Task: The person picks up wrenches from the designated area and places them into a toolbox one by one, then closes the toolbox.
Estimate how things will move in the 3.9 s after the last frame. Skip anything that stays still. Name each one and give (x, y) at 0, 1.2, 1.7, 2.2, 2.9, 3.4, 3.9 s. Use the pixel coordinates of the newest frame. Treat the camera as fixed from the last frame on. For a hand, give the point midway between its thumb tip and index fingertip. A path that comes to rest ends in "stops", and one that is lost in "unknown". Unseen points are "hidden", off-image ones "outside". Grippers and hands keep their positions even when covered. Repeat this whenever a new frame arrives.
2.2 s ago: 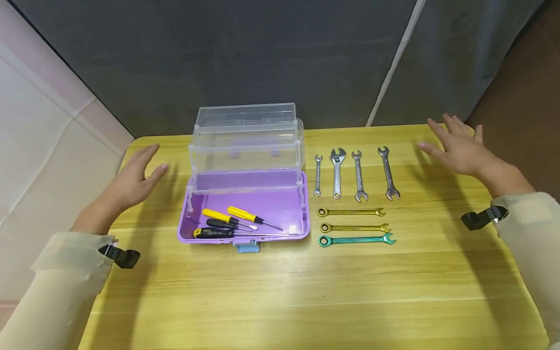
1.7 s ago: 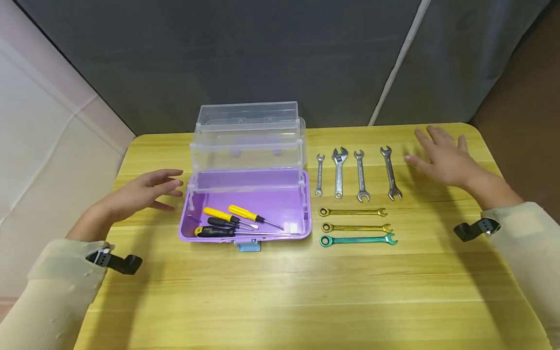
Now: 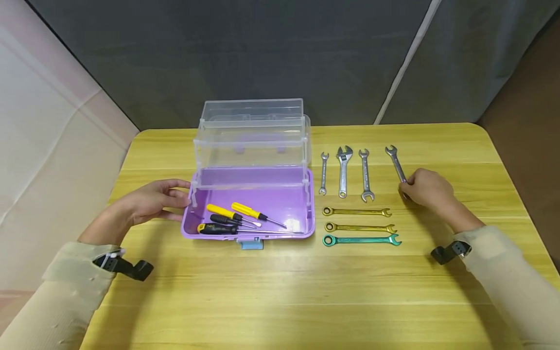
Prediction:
large silver open-end wrench: (399, 170) (405, 165) (405, 163) (401, 159) (392, 136) (378, 119) (359, 101)
right hand: (392, 192) (396, 175) (398, 169) (396, 166) (389, 143) (378, 127) (360, 107)

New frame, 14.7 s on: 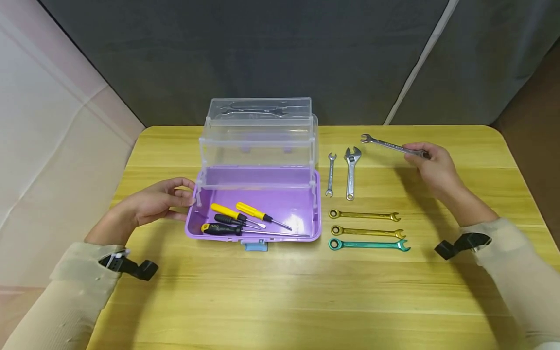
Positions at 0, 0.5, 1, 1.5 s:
medium silver open-end wrench: (395, 147) (387, 137) (379, 126) hidden
right hand: (390, 151) (382, 140) (376, 130) unknown

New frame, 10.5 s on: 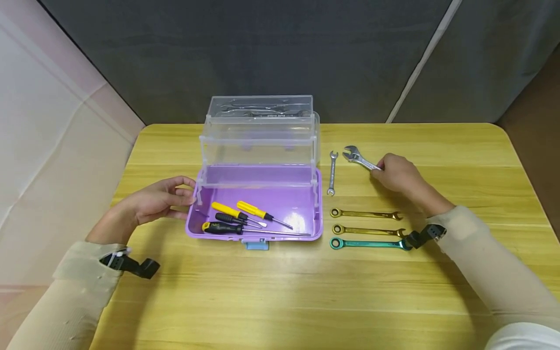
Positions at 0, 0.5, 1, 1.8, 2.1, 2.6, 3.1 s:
silver adjustable wrench: (365, 163) (367, 157) (369, 154) (373, 149) (375, 142) (367, 128) hidden
right hand: (361, 173) (362, 158) (361, 156) (365, 152) (367, 144) (359, 131) unknown

